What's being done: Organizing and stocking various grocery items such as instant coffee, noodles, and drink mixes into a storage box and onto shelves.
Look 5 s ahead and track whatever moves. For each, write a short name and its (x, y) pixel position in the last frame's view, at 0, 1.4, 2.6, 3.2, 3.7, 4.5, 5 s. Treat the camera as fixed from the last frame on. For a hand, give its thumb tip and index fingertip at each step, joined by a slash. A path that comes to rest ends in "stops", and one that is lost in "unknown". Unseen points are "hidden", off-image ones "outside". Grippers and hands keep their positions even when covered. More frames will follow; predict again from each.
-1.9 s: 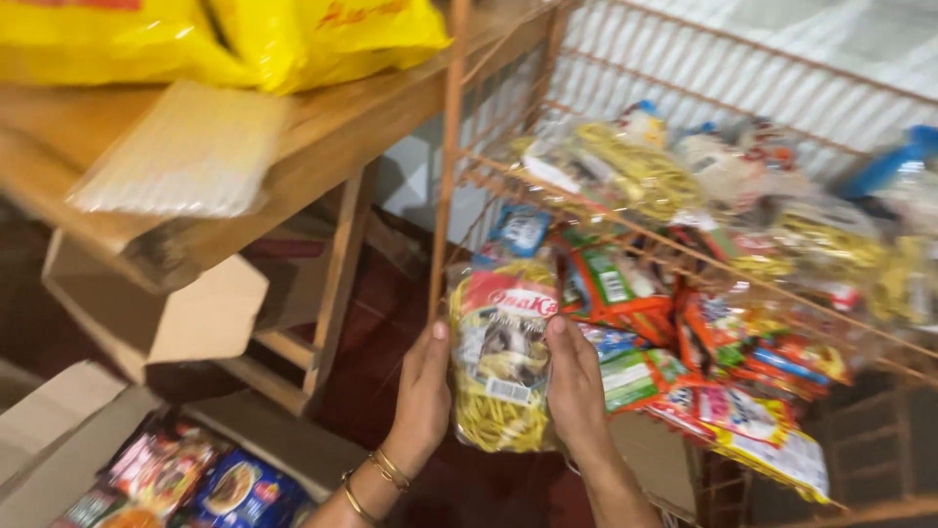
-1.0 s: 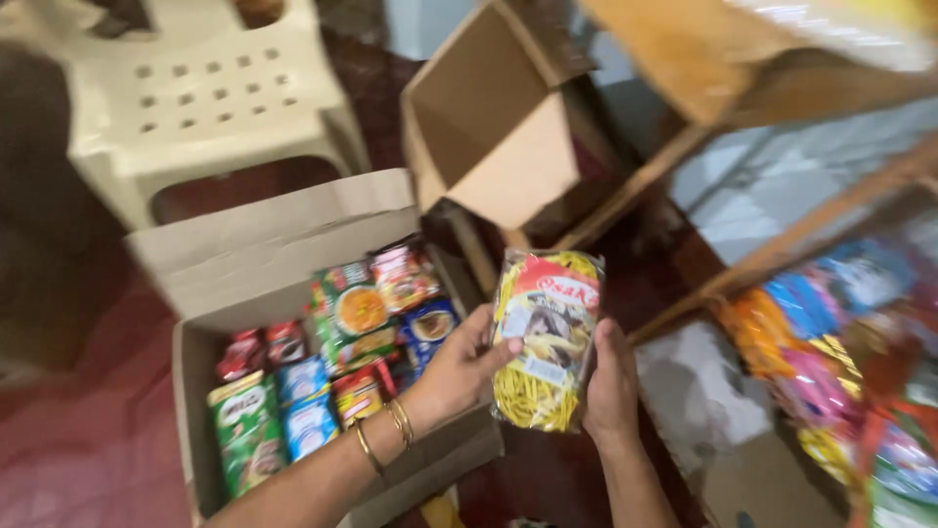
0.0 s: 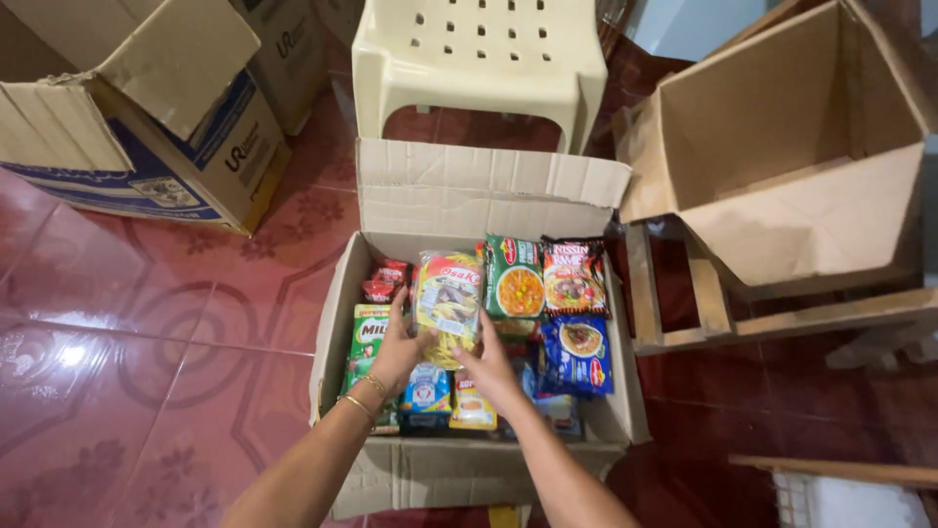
Osaka yellow noodle pack: (447, 305) (432, 284) hidden hidden hidden hidden hidden
left hand: (437, 333)/(406, 290) (438, 342)/(446, 307) unknown
right hand: (453, 350)/(478, 306) (459, 348)/(460, 308) unknown

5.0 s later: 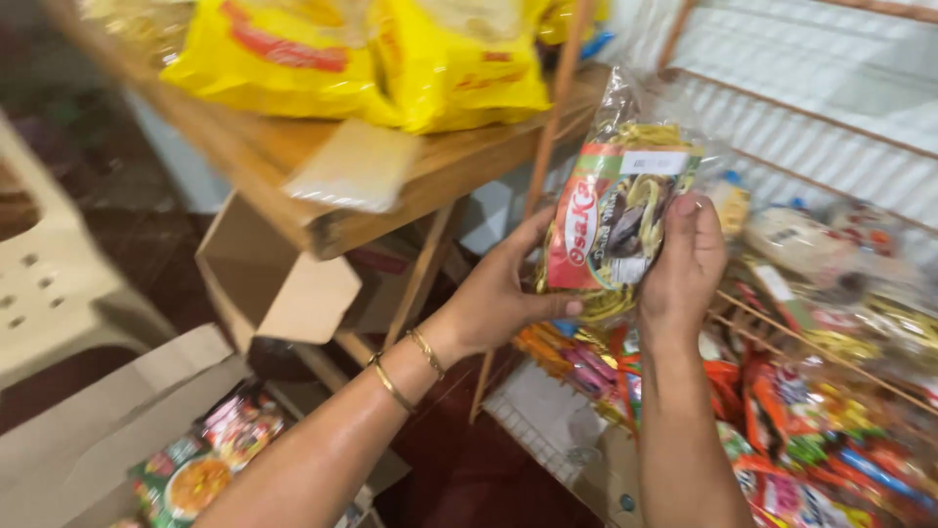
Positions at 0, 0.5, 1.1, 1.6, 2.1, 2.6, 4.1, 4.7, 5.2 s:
Osaka yellow noodle pack: (621, 213) (446, 340) (239, 451) (159, 490) outside outside outside stops
left hand: (582, 311)/(570, 205) (422, 423)/(412, 326) (188, 446)/(223, 427) (157, 512)/(145, 490) outside outside outside (323, 295)/(352, 267) (595, 247)/(616, 219)
right hand: (688, 201)/(658, 201) (504, 316)/(488, 324) (287, 412)/(275, 414) (212, 476)/(210, 460) outside/(129, 512) outside (143, 361)/(81, 345) (451, 302)/(418, 271) (635, 265)/(629, 240)

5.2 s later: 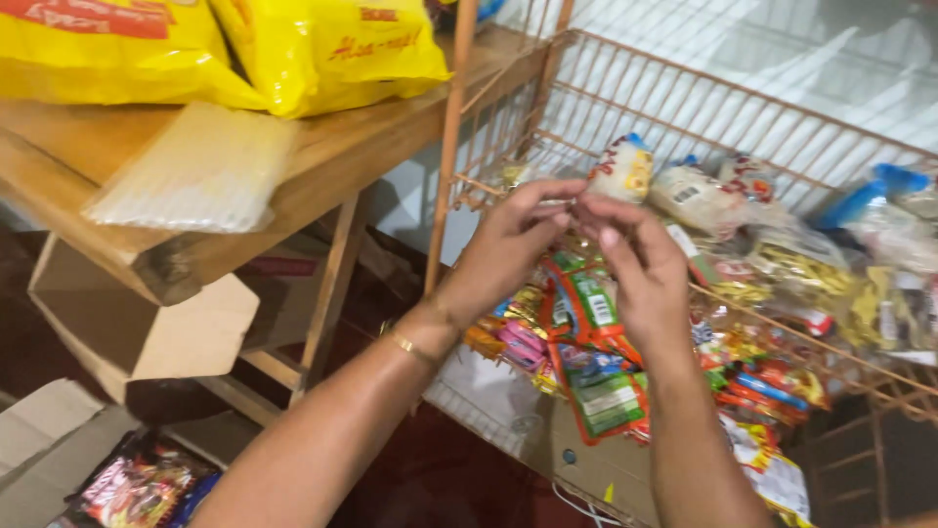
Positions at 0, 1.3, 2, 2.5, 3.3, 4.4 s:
Osaka yellow noodle pack: (528, 185) (618, 168) (607, 171) (540, 293) (445, 315) outside
left hand: (564, 216)/(579, 184) (620, 147)/(558, 111) (577, 155)/(579, 134) (527, 304)/(519, 242) (411, 310)/(409, 295) outside
right hand: (610, 230)/(598, 205) (666, 192)/(654, 194) (658, 188)/(654, 152) (567, 269)/(537, 237) (507, 286)/(478, 285) (217, 485)/(196, 506)

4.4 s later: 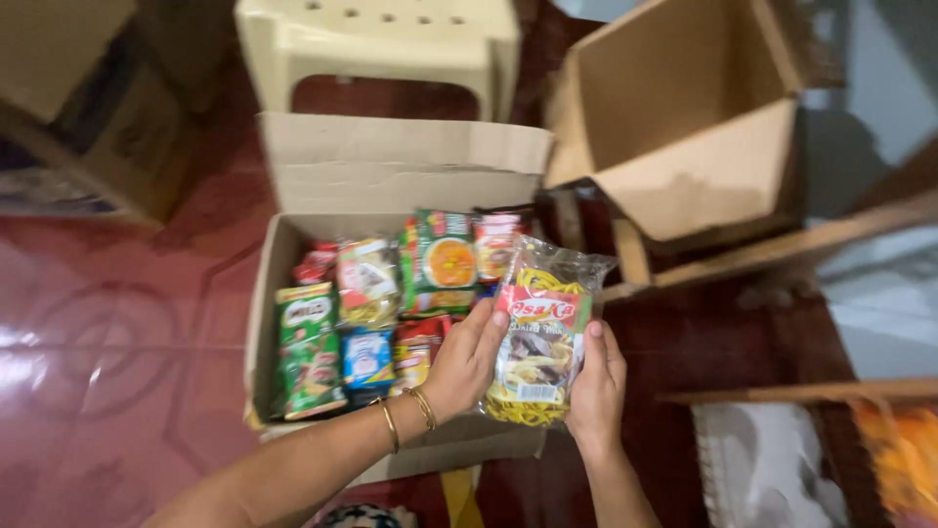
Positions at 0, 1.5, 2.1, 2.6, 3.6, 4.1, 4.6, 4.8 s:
Osaka yellow noodle pack: (539, 337) (349, 253) (363, 271) (363, 271) hidden hidden hidden hidden
left hand: (503, 315)/(516, 311) (355, 278)/(349, 254) (410, 257)/(413, 226) outside outside outside outside outside
right hand: (597, 324)/(568, 318) (360, 290)/(369, 260) (421, 292)/(426, 241) outside outside outside outside outside

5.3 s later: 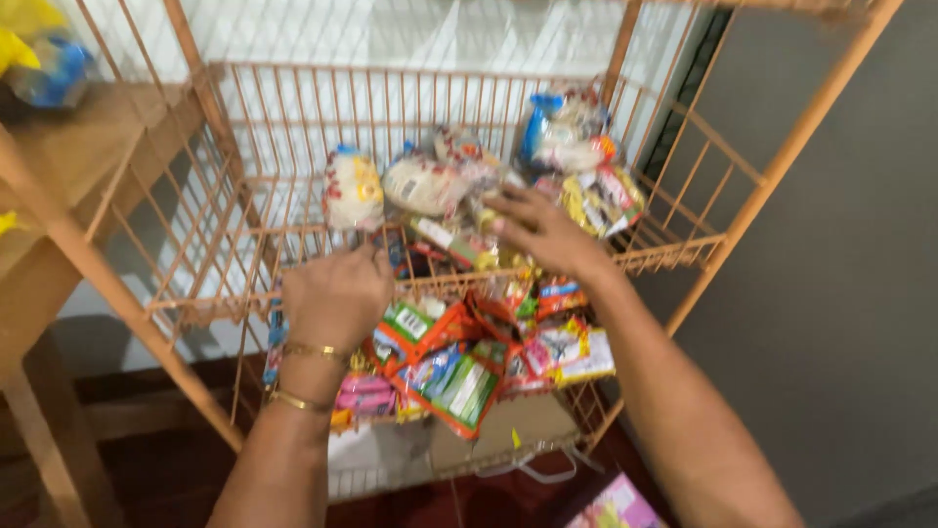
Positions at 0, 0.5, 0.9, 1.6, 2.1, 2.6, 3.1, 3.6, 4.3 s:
Osaka yellow noodle pack: (498, 214) (498, 214) (498, 214) (505, 201) (502, 198) (503, 212) (472, 207) (372, 259) outside
left hand: (378, 252)/(366, 274) (383, 256)/(369, 277) (382, 260)/(359, 291) (381, 246)/(365, 273) (396, 246)/(380, 268) (399, 249)/(392, 267) (408, 226)/(379, 185) (344, 259)/(260, 212) outside
right hand: (492, 232)/(487, 197) (497, 241)/(487, 212) (494, 242)/(488, 210) (503, 225)/(497, 194) (509, 232)/(504, 203) (516, 244)/(515, 212) (516, 247)/(508, 214) (425, 317)/(437, 230) outside/(251, 515)

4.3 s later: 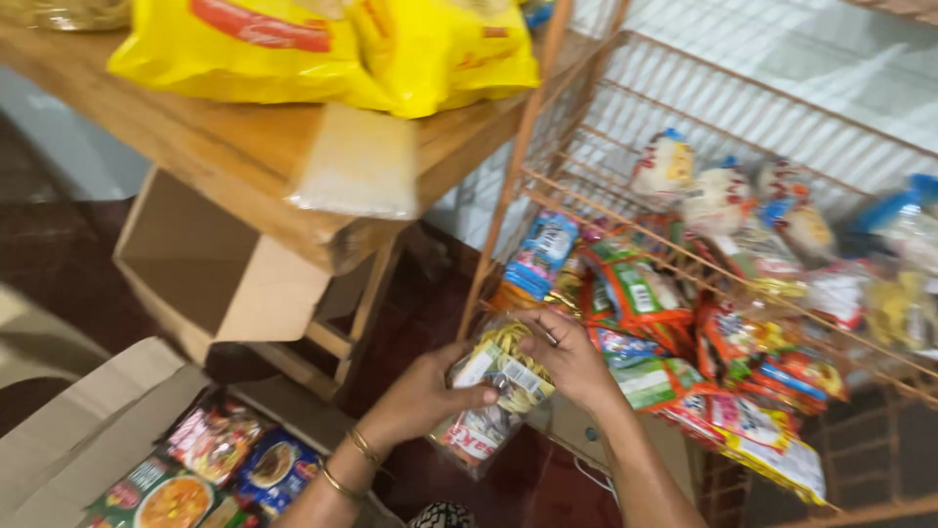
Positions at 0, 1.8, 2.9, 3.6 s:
Osaka yellow noodle pack: (494, 393) (214, 485) outside outside
left hand: (494, 399)/(486, 363) (192, 503)/(181, 482) outside outside

